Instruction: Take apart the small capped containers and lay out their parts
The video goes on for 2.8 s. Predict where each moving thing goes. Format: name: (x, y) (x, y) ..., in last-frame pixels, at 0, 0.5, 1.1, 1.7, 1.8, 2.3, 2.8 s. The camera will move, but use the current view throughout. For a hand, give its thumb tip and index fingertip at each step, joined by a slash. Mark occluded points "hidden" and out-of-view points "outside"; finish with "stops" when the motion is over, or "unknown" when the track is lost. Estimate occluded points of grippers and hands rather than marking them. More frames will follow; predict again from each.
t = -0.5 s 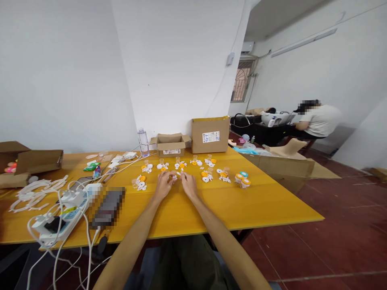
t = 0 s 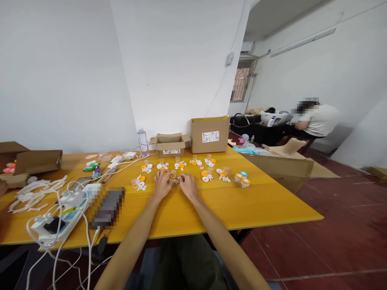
clear plastic cap: (175, 179) (172, 180) (178, 177) (182, 174) (182, 173) (186, 171) (186, 171)
left hand: (172, 181)/(175, 176) (165, 181)/(167, 174) (165, 182)/(169, 177) (169, 182)/(170, 176) stops
right hand: (180, 178)/(177, 180) (171, 184)/(166, 173) (174, 180)/(173, 179) (178, 176)/(176, 174) (177, 176)/(174, 175) (174, 185)/(168, 178) (173, 183)/(170, 177)

